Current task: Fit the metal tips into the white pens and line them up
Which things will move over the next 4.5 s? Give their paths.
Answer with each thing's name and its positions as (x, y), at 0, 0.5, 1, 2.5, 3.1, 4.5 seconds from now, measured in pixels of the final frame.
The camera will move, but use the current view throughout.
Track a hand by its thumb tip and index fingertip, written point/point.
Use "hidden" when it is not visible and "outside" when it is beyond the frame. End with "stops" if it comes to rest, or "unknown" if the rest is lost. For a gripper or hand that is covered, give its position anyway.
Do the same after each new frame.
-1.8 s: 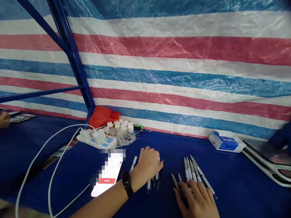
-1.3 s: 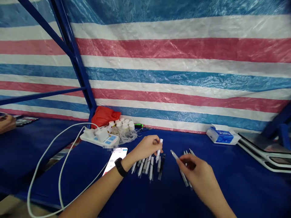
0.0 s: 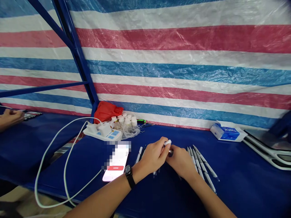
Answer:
white pen barrel: (167, 143) (171, 149) (168, 146) (172, 150) (172, 150) (174, 146)
black pen refill: hidden (188, 142) (177, 141) hidden hidden hidden
left hand: (168, 144)/(169, 145) (173, 149)/(176, 147) (171, 146)/(175, 145) (174, 151)/(174, 156) (173, 150)/(175, 153) (172, 148)/(173, 152)
right hand: (167, 151)/(168, 155) (199, 134)/(200, 137) (185, 137)/(182, 138) (177, 137)/(169, 138) (173, 138)/(163, 140) (176, 137)/(174, 136)

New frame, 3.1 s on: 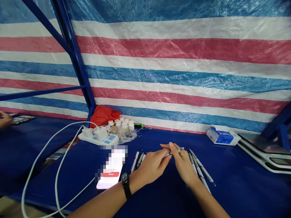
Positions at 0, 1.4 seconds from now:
right hand: (169, 142)/(159, 145) (172, 141)/(170, 140)

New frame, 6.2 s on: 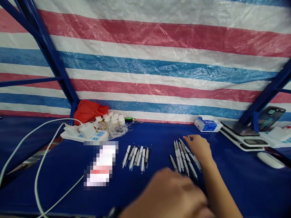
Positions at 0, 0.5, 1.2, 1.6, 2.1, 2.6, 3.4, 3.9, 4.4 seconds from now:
white pen barrel: hidden hidden hidden hidden hidden (147, 151) (159, 141) (159, 141) (156, 140)
grey pen grip with metal tip: (173, 162) (173, 162) (165, 153) hidden hidden hidden hidden hidden hidden
black pen refill: hidden hidden hidden (149, 156) (149, 156) (156, 149) (172, 133) (173, 131) (167, 132)
left hand: (201, 207)/(204, 216) (150, 144)/(146, 145) (150, 148)/(150, 149) (146, 149)/(141, 150) (146, 151)/(143, 154) (149, 148)/(144, 151) (162, 140)/(162, 143) (162, 141)/(162, 144) (161, 138)/(161, 139)
right hand: (184, 136)/(184, 139) (178, 137)/(180, 138) (167, 157)/(162, 153) (161, 145)/(159, 151) (153, 149)/(151, 148) (158, 154)/(158, 157) (178, 126)/(179, 128) (179, 126)/(181, 129) (163, 134)/(165, 136)

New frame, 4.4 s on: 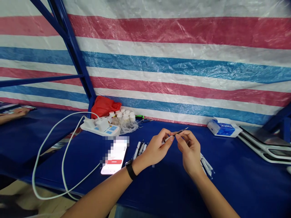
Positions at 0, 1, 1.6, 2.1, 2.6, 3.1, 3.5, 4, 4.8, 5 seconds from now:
white pen barrel: (168, 139) (171, 142) (170, 141) (169, 139) (171, 140) (171, 140) (172, 141) (171, 137) (173, 138) (174, 138)
grey pen grip with metal tip: hidden (199, 132) (182, 134) (181, 134) (181, 137) (181, 137) (181, 138) (179, 133) (182, 135) (183, 136)
black pen refill: (180, 131) (182, 139) hidden hidden hidden hidden hidden hidden hidden hidden
left hand: (173, 137)/(173, 139) (177, 142)/(179, 145) (175, 141)/(178, 141) (172, 140)/(174, 140) (174, 141)/(173, 145) (173, 142)/(174, 143) (174, 142)/(175, 142) (172, 139)/(172, 142) (173, 142)/(173, 145) (173, 142)/(174, 144)
right hand: (176, 134)/(177, 136) (201, 124)/(194, 122) (179, 130)/(169, 128) (176, 131)/(173, 127) (182, 129)/(182, 132) (182, 129)/(180, 131) (181, 130)/(180, 133) (179, 130)/(179, 128) (177, 132)/(181, 139) (178, 131)/(183, 139)

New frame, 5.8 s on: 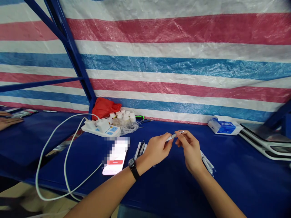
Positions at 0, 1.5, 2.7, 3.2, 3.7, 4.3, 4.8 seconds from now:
white pen barrel: (170, 138) (173, 139) (176, 140) (175, 140) (176, 141) (176, 141) (182, 134)
grey pen grip with metal tip: (180, 133) (183, 132) (193, 132) (193, 132) (193, 132) (194, 132) (196, 130)
left hand: (171, 141)/(171, 143) (172, 143)/(173, 146) (174, 143)/(173, 146) (175, 144)/(173, 147) (175, 145)/(173, 149) (175, 145)/(173, 148) (168, 140)/(171, 139)
right hand: (176, 131)/(175, 134) (180, 129)/(181, 135) (194, 127)/(192, 132) (194, 127)/(191, 131) (193, 127)/(191, 130) (195, 127)/(192, 130) (198, 128)/(195, 128)

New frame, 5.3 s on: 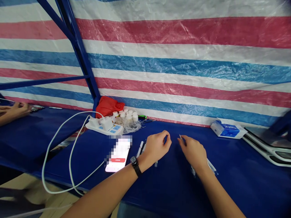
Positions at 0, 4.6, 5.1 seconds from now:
right hand: (179, 138)/(179, 138) (170, 143)/(177, 144) (167, 145)/(172, 149)

